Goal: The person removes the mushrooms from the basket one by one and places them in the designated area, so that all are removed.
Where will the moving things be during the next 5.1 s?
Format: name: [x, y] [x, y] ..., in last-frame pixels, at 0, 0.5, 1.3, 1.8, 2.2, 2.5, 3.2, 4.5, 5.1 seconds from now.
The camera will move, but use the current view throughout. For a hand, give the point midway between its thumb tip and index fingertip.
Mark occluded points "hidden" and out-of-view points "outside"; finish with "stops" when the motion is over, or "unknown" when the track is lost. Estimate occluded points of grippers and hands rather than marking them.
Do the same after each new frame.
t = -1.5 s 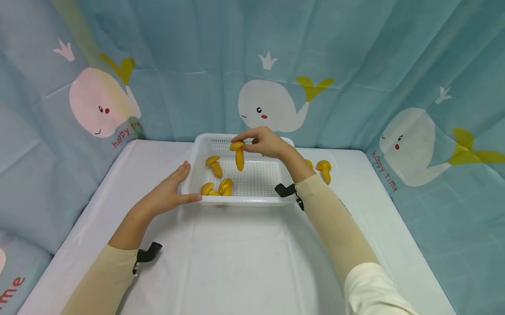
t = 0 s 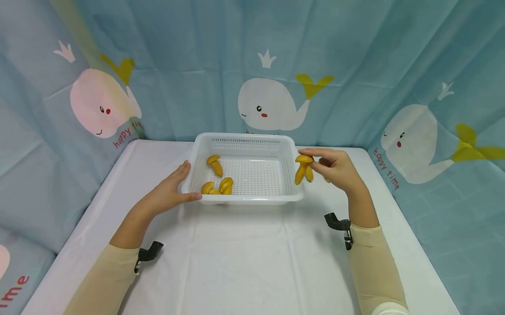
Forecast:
yellow mushroom: [302, 168] [319, 166] [339, 161] [345, 166] [346, 169] stops
right hand: [303, 159] [318, 157] [338, 151] [342, 155] [343, 159] [342, 159] [340, 161] [318, 141] [291, 122]

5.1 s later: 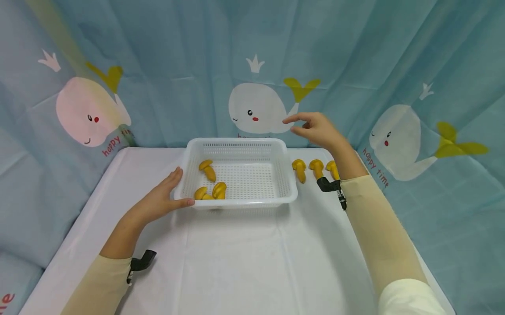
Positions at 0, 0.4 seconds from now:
right hand: [282, 125] [255, 129]

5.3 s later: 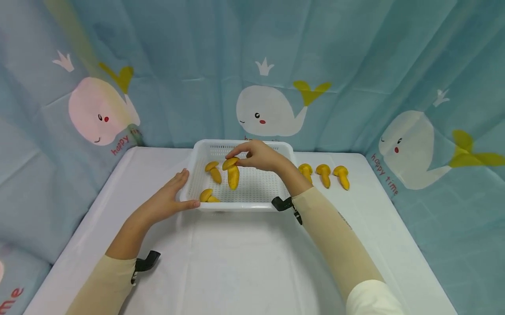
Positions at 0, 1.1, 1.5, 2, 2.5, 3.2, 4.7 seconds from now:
yellow mushroom: [232, 173] [287, 184] [308, 189] [318, 193] [317, 197] [314, 202] [318, 204]
right hand: [225, 162] [285, 170] [308, 177] [315, 181] [314, 186] [310, 191] [299, 156]

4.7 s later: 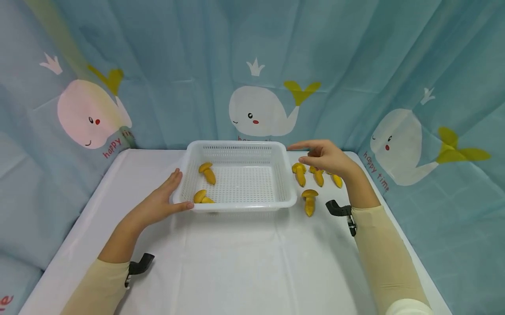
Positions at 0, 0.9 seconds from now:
right hand: [290, 156] [234, 135]

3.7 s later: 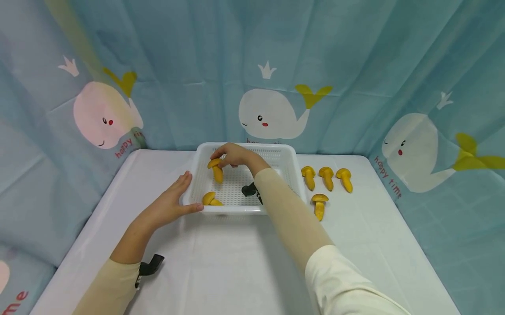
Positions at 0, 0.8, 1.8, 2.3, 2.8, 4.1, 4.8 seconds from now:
yellow mushroom: [216, 170] [227, 158] [259, 166] [290, 177] [318, 190] [340, 202] [340, 206]
right hand: [207, 164] [218, 149] [252, 156] [286, 168] [316, 180] [334, 195] [335, 198]

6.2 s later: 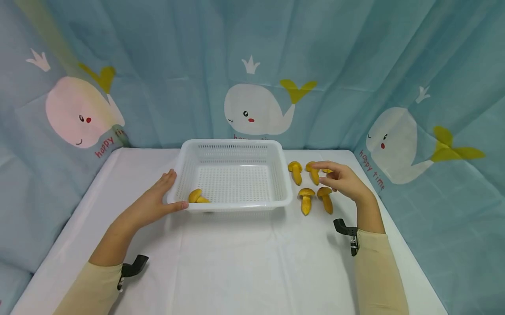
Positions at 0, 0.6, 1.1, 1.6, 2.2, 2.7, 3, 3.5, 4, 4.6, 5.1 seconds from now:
yellow mushroom: [198, 197] [198, 197] [198, 197] [198, 197] [198, 197] [198, 197] [198, 197] [199, 199] [200, 199] [207, 176] [219, 168]
right hand: [312, 174] [276, 152] [229, 150] [200, 162] [188, 180] [189, 192] [190, 195] [190, 200] [191, 198] [199, 169] [213, 159]

